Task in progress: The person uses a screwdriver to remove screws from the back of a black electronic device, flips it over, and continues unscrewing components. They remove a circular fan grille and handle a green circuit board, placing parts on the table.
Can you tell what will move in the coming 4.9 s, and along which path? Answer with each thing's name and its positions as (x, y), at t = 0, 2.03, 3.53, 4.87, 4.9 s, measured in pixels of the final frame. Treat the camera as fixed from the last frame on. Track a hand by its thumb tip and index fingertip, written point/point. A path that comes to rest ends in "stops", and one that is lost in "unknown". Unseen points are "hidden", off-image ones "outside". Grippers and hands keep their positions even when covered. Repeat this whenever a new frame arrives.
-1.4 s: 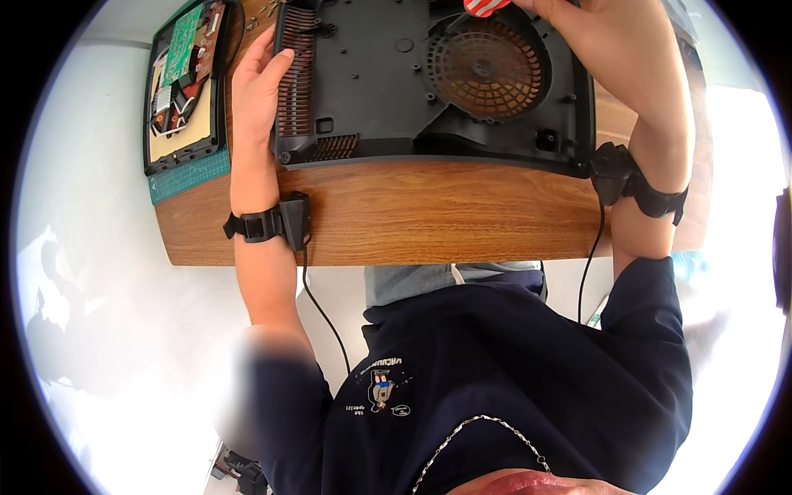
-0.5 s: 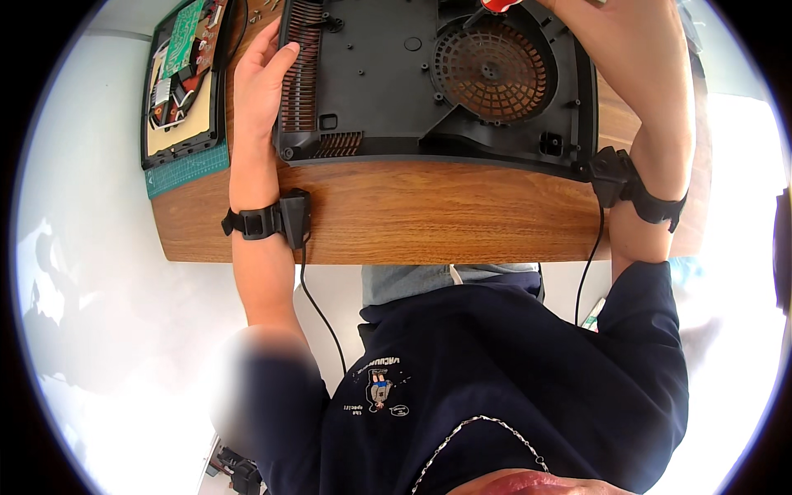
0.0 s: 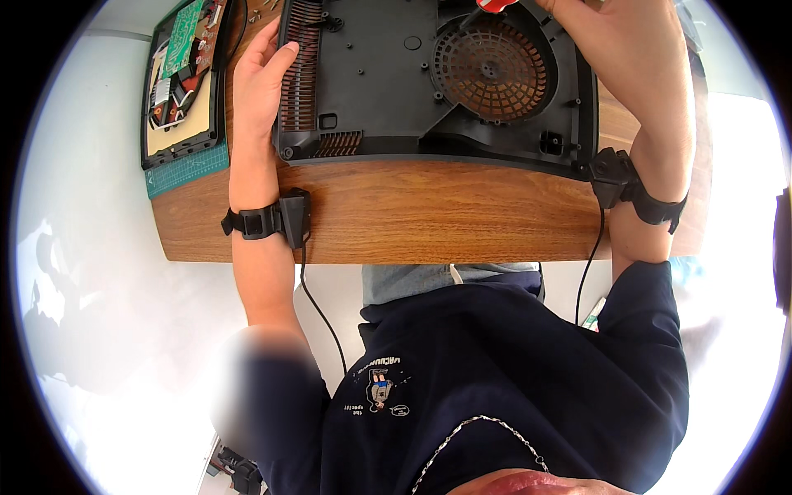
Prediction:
red and white stars-and-stripes screwdriver: (495, 4) outside (503, 5) stops

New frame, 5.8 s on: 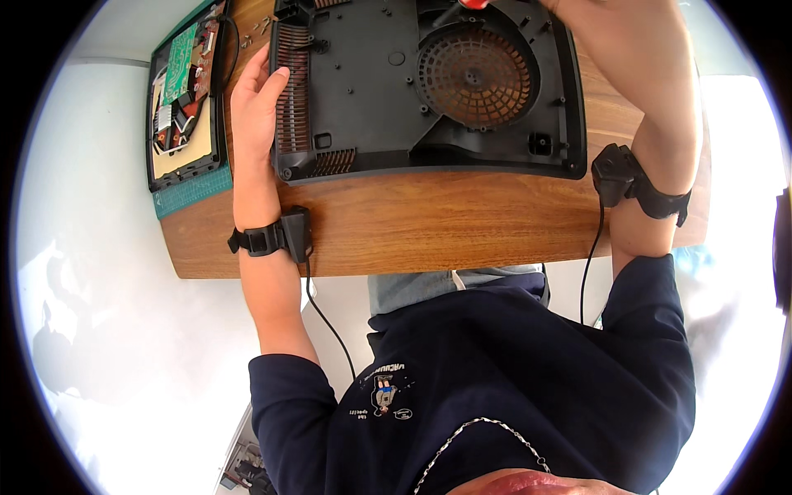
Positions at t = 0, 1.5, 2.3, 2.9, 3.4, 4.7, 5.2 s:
red and white stars-and-stripes screwdriver: (474, 4) (465, 17) (464, 17) (450, 25) (454, 37) (443, 45) (448, 45)
right hand: outside (484, 3)/outside (513, 1)/outside (470, 7)/outside (464, 16)/outside (456, 43)/outside (477, 49)/outside

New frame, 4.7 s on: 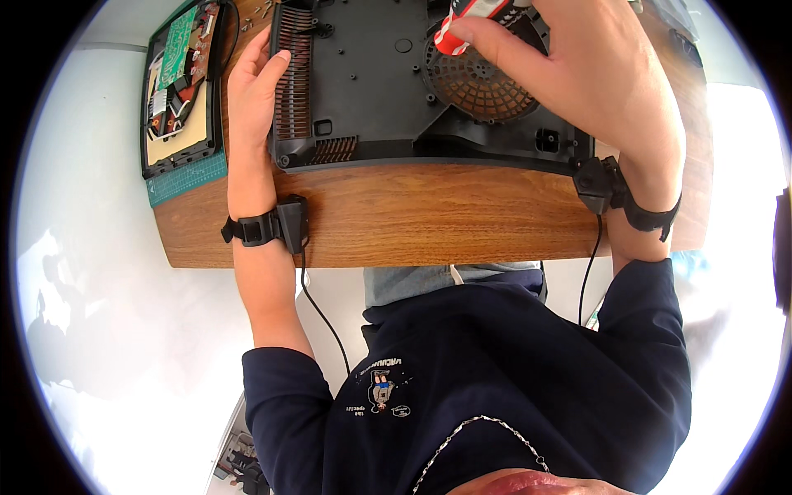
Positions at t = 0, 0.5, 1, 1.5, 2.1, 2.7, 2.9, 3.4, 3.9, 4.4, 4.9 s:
red and white stars-and-stripes screwdriver: (458, 31) (463, 31) (482, 20) (469, 34) (467, 36) (483, 14) (496, 21) (462, 45) (459, 43) (466, 42) (468, 39)
right hand: (471, 30)/outside (492, 38)/outside (542, 6)/outside (521, 23)/outside (485, 20)/outside outside (479, 2)/outside (458, 32)/outside (473, 42)/outside (459, 32)/outside (502, 48)/outside

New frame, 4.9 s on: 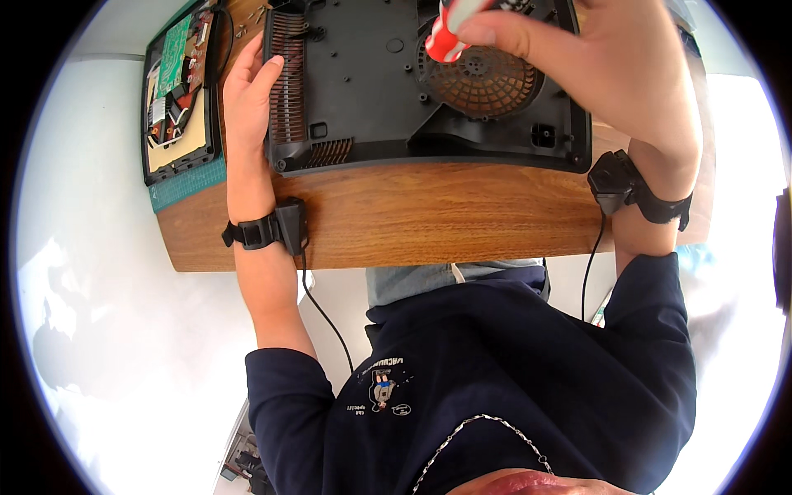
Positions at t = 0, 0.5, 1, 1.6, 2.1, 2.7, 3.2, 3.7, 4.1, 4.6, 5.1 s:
red and white stars-and-stripes screwdriver: (450, 37) (455, 45) (448, 47) (455, 51) (450, 45) (475, 31) (474, 40) (464, 51) (466, 54) (465, 46) (470, 44)
right hand: (486, 45)/outside (486, 20)/outside (453, 35)/outside (457, 39)/outside (449, 36)/outside outside outside outside (473, 23)/outside (469, 7)/outside (491, 36)/outside

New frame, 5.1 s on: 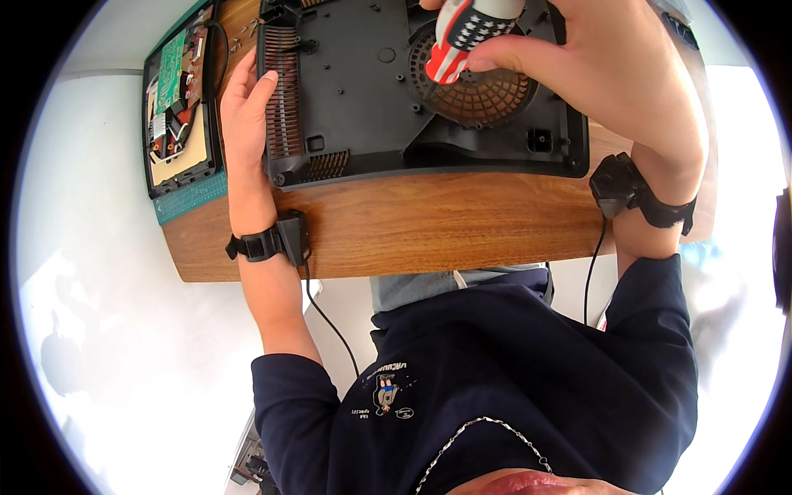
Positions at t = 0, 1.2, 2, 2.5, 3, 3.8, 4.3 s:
black plastic device casing with round vent: (415, 75) (416, 75) (413, 77) (408, 78) (412, 78) (422, 63) (406, 55)
red and white stars-and-stripes screwdriver: (452, 56) (479, 27) (444, 60) outside outside (645, 42) (623, 99)
left hand: (271, 71)/(269, 45) (274, 70)/(270, 43) (272, 71)/(268, 44) (267, 75)/(264, 48) (270, 74)/(267, 47) (284, 63)/(290, 49) (264, 66)/(271, 47)
right hand: (474, 45)/outside (474, 5)/outside (456, 63)/(399, 15) outside unknown

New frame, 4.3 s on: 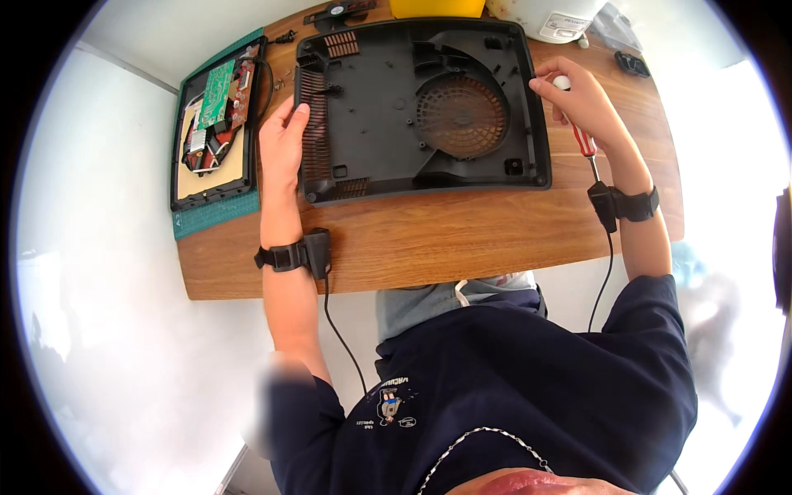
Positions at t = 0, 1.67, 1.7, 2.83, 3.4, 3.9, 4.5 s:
black plastic device casing with round vent: (418, 109) (428, 146) (429, 147) (412, 151) stops
red and white stars-and-stripes screwdriver: (580, 130) hidden hidden (552, 149) (556, 149) (582, 92) (443, 92)
left hand: (306, 106)/(311, 92) (322, 129)/(324, 92) (323, 130)/(325, 93) (344, 123)/(322, 100) (344, 131)/(317, 102) (343, 129)/(321, 92) (410, 135)/(415, 102)
right hand: (536, 85)/(535, 78) (566, 143)/(537, 131) (566, 143)/(537, 132) (541, 158)/(508, 148) (541, 160)/(506, 150) (621, 40)/(598, 31) (459, 6)/outside

